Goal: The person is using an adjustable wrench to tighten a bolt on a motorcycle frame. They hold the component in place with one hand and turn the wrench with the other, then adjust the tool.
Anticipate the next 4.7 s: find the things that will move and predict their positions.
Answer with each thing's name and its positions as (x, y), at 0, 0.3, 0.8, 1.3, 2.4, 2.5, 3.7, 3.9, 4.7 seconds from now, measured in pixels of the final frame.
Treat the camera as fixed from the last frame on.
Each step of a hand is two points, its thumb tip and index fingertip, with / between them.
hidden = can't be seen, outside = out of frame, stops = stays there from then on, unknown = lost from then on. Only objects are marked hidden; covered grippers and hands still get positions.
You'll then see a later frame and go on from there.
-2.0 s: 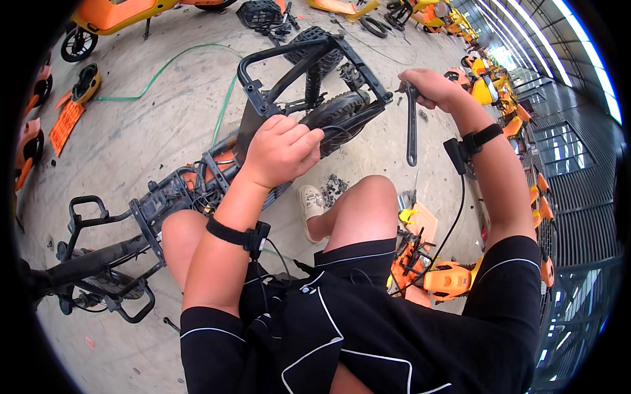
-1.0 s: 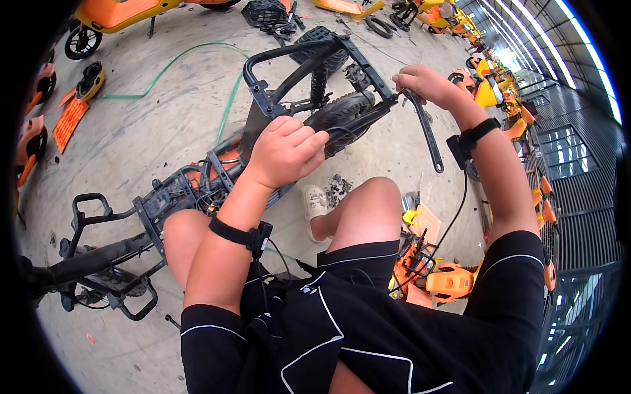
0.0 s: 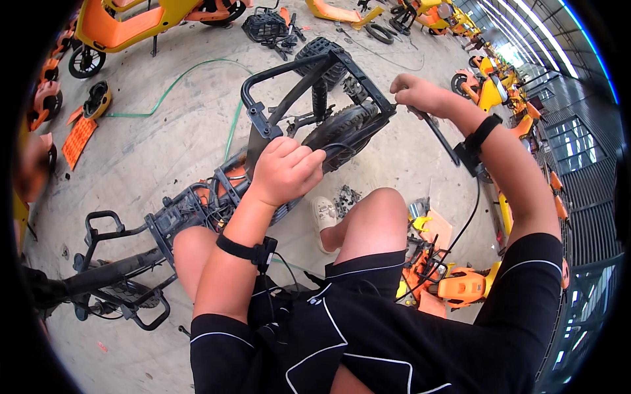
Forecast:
adjustable wrench: (438, 135) (439, 116) (434, 87) (427, 57) (410, 134) (407, 134) (406, 141) (413, 138) (407, 122)
left hand: (314, 162)/(322, 154) (314, 161)/(322, 153) (310, 161)/(317, 152) (310, 160)/(318, 152) (312, 161)/(320, 152) (312, 161)/(320, 152) (312, 160)/(321, 153) (315, 159)/(323, 148) (432, 161)/(429, 160)
right hand: (398, 100)/(395, 96) (394, 102)/(397, 86) (397, 108)/(392, 96) (403, 90)/(403, 83) (397, 88)/(399, 97) (397, 88)/(400, 97) (395, 89)/(389, 92) (395, 87)/(390, 88) (405, 136)/(409, 131)

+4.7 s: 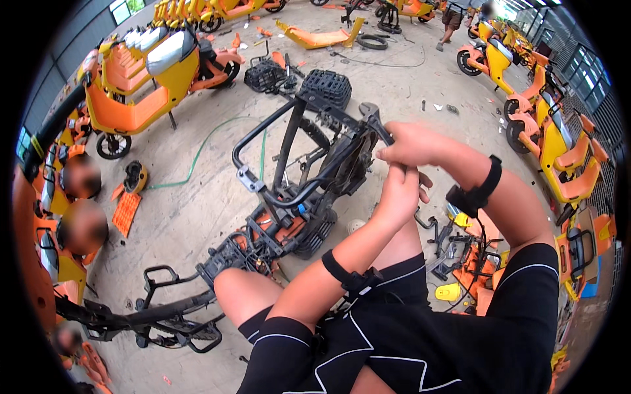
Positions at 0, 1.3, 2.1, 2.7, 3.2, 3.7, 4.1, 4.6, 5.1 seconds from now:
adjustable wrench: (383, 134) (320, 64) (329, 169) (408, 136) (407, 120) (405, 116) (385, 104) (401, 111) (405, 118)
left hand: (417, 163)/(418, 162) (350, 100)/(355, 105) (341, 129)/(338, 118) (353, 97)/(359, 99) (363, 102)/(364, 99) (364, 111)/(365, 98) (361, 101)/(359, 101) (366, 104)/(365, 96) (367, 102)/(369, 98)
right hand: (382, 148)/(390, 140) (330, 92)/(332, 75) (343, 156)/(334, 149) (386, 137)/(397, 147) (397, 117)/(392, 97) (385, 104)/(378, 96) (381, 95)/(373, 89) (391, 95)/(379, 97) (389, 108)/(381, 103)

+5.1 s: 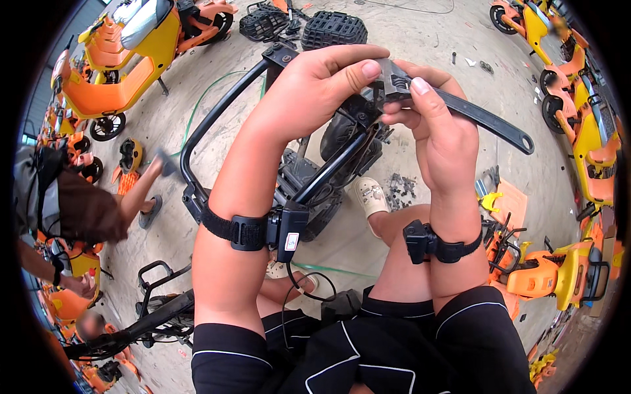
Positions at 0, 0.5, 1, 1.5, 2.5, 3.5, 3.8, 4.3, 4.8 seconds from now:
adjustable wrench: (449, 101) (441, 118) (443, 111) (443, 112) (407, 63) (374, 45) (337, 49) (319, 61) (305, 69)
left hand: (377, 67)/(381, 55) (376, 64)/(386, 56) (377, 75)/(378, 57) (379, 80)/(379, 58) (372, 62)/(376, 59) (357, 54)/(355, 64) (303, 16)/(318, 38) (203, 34)/(248, 40) (189, 27)/(192, 64)
right hand: (420, 82)/(404, 67) (395, 110)/(408, 84) (411, 104)/(410, 84) (420, 95)/(412, 83) (421, 46)/(412, 48) (348, 96)/(376, 40) (357, 99)/(360, 41) (398, 90)/(354, 43) (397, 73)/(360, 50)

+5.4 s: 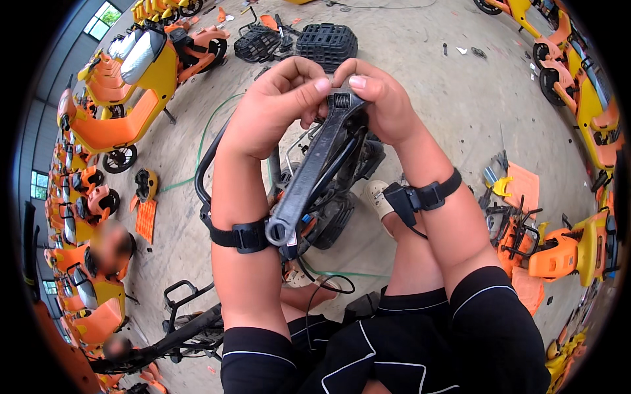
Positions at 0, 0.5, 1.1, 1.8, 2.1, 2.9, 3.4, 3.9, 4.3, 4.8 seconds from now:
adjustable wrench: (315, 158) (337, 169) (351, 161) (403, 75) (367, 61) (336, 57) (319, 56) (295, 81) (290, 95) (327, 156)
left hand: (324, 78)/(320, 80) (354, 81)/(343, 84) (351, 76)/(354, 71) (351, 74)/(350, 63) (356, 82)/(355, 59) (367, 88)/(336, 61) (216, 62)/(266, 44) (230, 54)/(256, 73) (273, 60)/(308, 68) (341, 95)/(343, 73)
right hand: (352, 80)/(330, 87) (353, 74)/(340, 67) (335, 156)/(353, 104) (406, 57)/(385, 35) (387, 41)/(389, 39) (324, 106)/(348, 54) (344, 102)/(341, 58) (357, 98)/(320, 55) (362, 91)/(327, 65) (368, 84)/(350, 60)

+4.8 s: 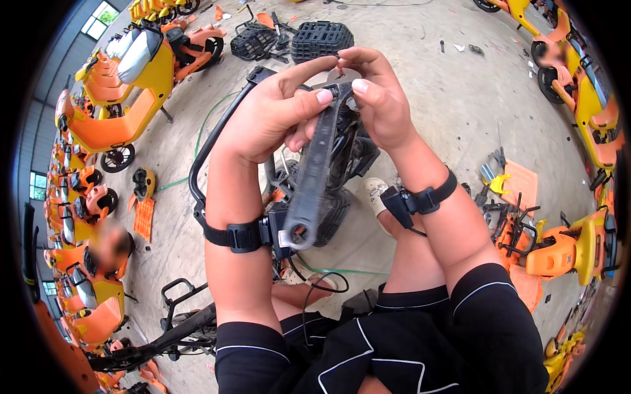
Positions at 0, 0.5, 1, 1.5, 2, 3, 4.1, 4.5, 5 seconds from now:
adjustable wrench: (317, 153) (315, 161) (386, 141) (384, 62) (337, 52) (308, 66) (280, 86) (285, 116) (295, 123)
left hand: (330, 92)/(335, 70) (342, 81)/(349, 77) (340, 70)/(341, 85) (339, 71)/(339, 75) (340, 75)/(338, 87) (299, 44)/(319, 70) (244, 50)/(276, 71) (305, 75)/(301, 107) (325, 78)/(311, 90)
right hand: (358, 82)/(342, 58) (347, 98)/(338, 74) (344, 125)/(347, 72) (389, 53)/(349, 56) (360, 62)/(353, 40) (329, 96)/(325, 61) (352, 91)/(311, 60) (353, 96)/(309, 76) (359, 70)/(327, 61)

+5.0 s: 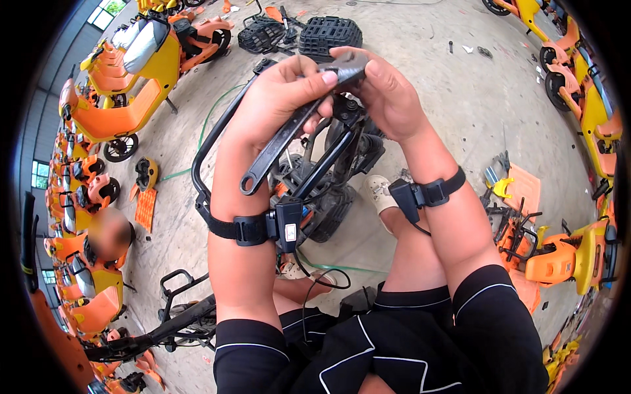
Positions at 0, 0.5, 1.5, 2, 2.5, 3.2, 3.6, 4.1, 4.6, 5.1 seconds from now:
adjustable wrench: (301, 118) (314, 120) (331, 113) (330, 97) (348, 52) (389, 64) (397, 81) (395, 86) (394, 99) (375, 110)
left hand: (333, 74)/(318, 86) (347, 71)/(346, 60) (354, 62)/(352, 50) (327, 49)/(309, 34) (300, 38)/(292, 35) (333, 65)/(341, 61) (349, 85)/(347, 85) (346, 84)/(345, 85) (352, 84)/(348, 85) (347, 85)/(349, 71)
right hand: (368, 67)/(335, 56) (359, 72)/(347, 64) (362, 61)/(360, 52) (343, 98)/(354, 73) (358, 94)/(356, 57) (423, 80)/(401, 57) (449, 102)/(424, 79) (442, 105)/(421, 86) (433, 130)/(419, 106) (415, 161)/(390, 123)

